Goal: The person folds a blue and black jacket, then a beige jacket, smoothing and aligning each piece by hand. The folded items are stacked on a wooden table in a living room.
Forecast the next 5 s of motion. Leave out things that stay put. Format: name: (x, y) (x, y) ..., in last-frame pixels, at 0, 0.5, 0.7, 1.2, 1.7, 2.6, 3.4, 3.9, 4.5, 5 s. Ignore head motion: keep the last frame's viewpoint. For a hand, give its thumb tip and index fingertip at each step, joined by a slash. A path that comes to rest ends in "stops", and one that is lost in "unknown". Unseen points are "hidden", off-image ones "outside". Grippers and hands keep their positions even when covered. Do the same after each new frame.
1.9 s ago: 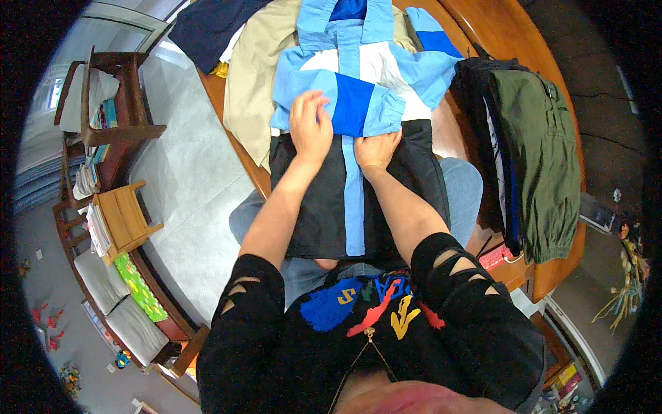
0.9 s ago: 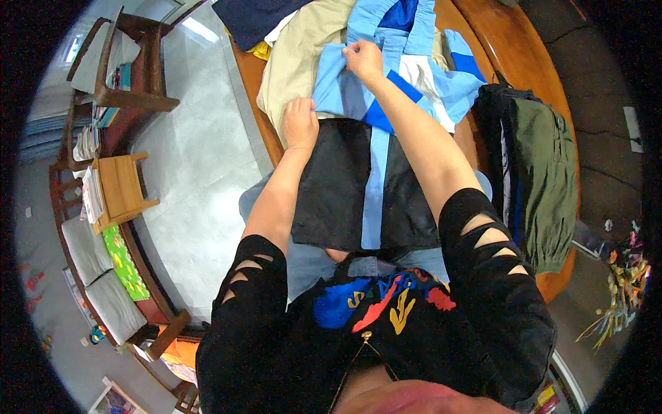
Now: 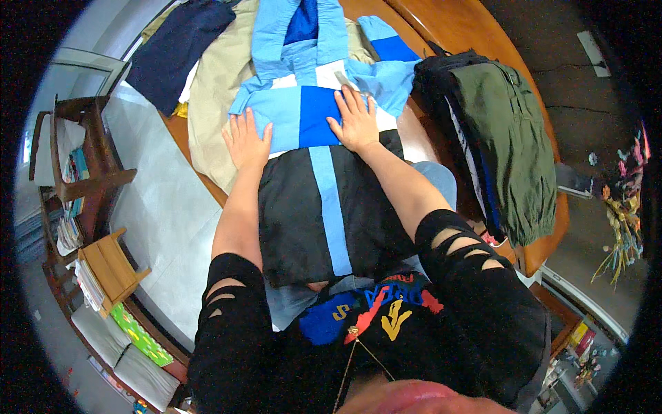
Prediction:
blue, white and black hooded jacket: (317, 143) (326, 143) (326, 146) (326, 146) (325, 149) (325, 149) (329, 143) (333, 151) (324, 151) (321, 147)
left hand: (268, 125)/(247, 109) (308, 142)/(295, 122) (309, 142)/(296, 122) unknown
right hand: (330, 119)/(339, 93) (408, 81)/(417, 80) (421, 81)/(405, 85) (433, 72)/(403, 57) (481, 69)/(472, 63) (449, 131)/(451, 119) (504, 145)/(504, 140) (479, 150)/(483, 142) (367, 120)/(367, 107) (376, 108)/(374, 94)

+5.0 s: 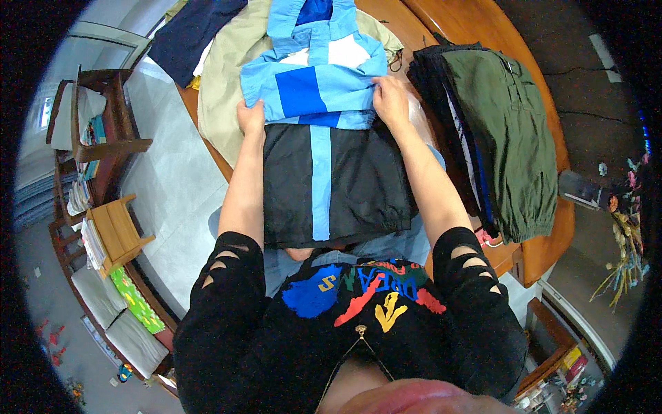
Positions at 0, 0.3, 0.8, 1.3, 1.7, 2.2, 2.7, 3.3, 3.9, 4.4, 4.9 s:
left hand: (260, 102)/(253, 100) (250, 104)/(236, 96) (326, 73)/(323, 61) (347, 87)/(351, 80) (339, 61)/(333, 51) (263, 89)/(254, 85) (283, 96)/(279, 81) (282, 102)/(268, 83) stops
right hand: (376, 91)/(375, 77) (370, 80)/(375, 59) (370, 78)/(366, 52) (371, 75)/(365, 74) (370, 71)/(364, 66) (366, 70)/(367, 65) (347, 81)/(351, 73) (363, 75)/(380, 59) (374, 57)/(373, 51) (387, 49)/(386, 43) (375, 65)/(388, 43)

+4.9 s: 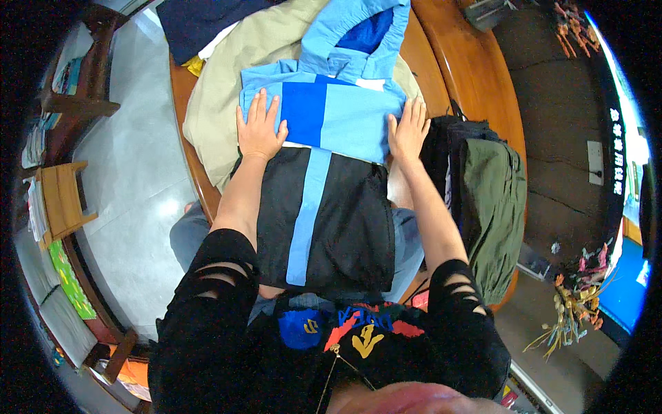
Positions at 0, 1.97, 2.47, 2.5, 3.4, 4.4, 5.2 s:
blue, white and black hooded jacket: (321, 150) (315, 173) (315, 172) (314, 171) (306, 182) (311, 205) (296, 250)
left hand: (281, 121)/(276, 96) (275, 118)/(276, 96) (279, 120)/(277, 96) (279, 120)/(277, 96) (276, 192)/(267, 168) (244, 243)/(222, 222) (187, 302)/(189, 281)
right hand: (389, 116)/(411, 99) (296, 124)/(305, 96) (299, 130)/(315, 100) (298, 129)/(314, 100) (308, 198)/(318, 175) (358, 264)/(366, 247) (394, 305)/(388, 294)

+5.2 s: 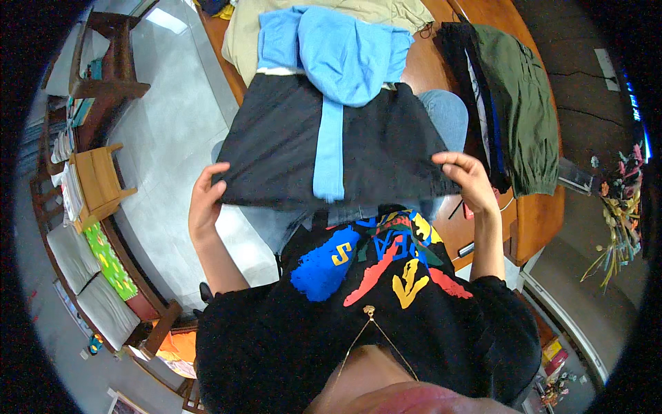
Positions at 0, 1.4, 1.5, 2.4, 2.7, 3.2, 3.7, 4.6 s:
blue, white and black hooded jacket: (334, 101) (325, 64) (326, 62) (325, 64) (325, 64) (326, 64) (323, 65) (322, 70)
left hand: (222, 184)/(226, 167) (253, 92)/(252, 93) (253, 91)/(254, 94) (249, 99)/(252, 105) (251, 100)/(252, 109) (320, 72)/(313, 53) (280, 51)/(263, 31) (244, 31)/(239, 32)
right hand: (443, 169)/(434, 158) (388, 90)/(394, 90) (384, 90)/(392, 89) (397, 75)/(403, 71) (401, 82)/(410, 73) (335, 66)/(331, 45) (360, 58)/(375, 39) (360, 60)/(375, 41)

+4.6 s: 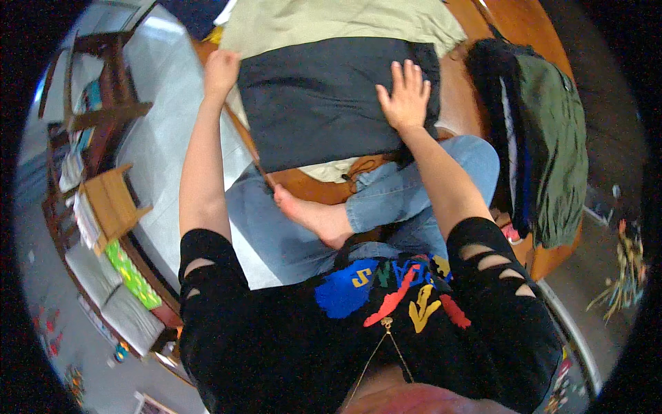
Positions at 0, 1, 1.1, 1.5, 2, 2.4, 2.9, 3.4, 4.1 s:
blue, white and black hooded jacket: (336, 101) (346, 108) (348, 107) (343, 107) (346, 108) (372, 106) (606, 190) (563, 158) (560, 160)
left hand: (240, 58)/(235, 58) (274, 126)/(249, 112) (266, 138)/(246, 131) (271, 145)/(272, 144) (272, 141)/(271, 139) (249, 128)/(246, 117) (523, 15)/outside (491, 172)/(494, 164) (493, 176)/(491, 170)
right hand: (379, 87)/(397, 64) (407, 86)/(430, 68) (419, 84)/(450, 85) (407, 93)/(419, 93) (391, 101)/(396, 91) (409, 95)/(408, 73) (589, 192)/(592, 178) (561, 199)/(566, 191) (554, 234)/(556, 233)

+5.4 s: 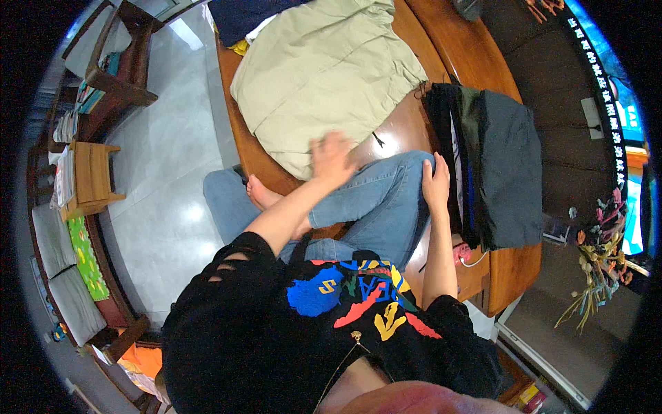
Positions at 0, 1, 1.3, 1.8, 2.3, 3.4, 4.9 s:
beige hooded jacket: (323, 85) (359, 132) (288, 160) (282, 180) (330, 142) (347, 124) (344, 127)
left hand: (352, 161)/(349, 139) (330, 211)/(341, 204) (195, 176)/(231, 161) (201, 201)/(229, 189) (235, 137)/(264, 133) (261, 149)/(268, 143) (278, 149)/(272, 134)
right hand: (428, 162)/(436, 154) (417, 132)/(406, 118) (271, 201)/(272, 177) (345, 146)/(347, 144) (390, 91)/(380, 84) (517, 133)/(524, 132) (331, 163)/(334, 147)

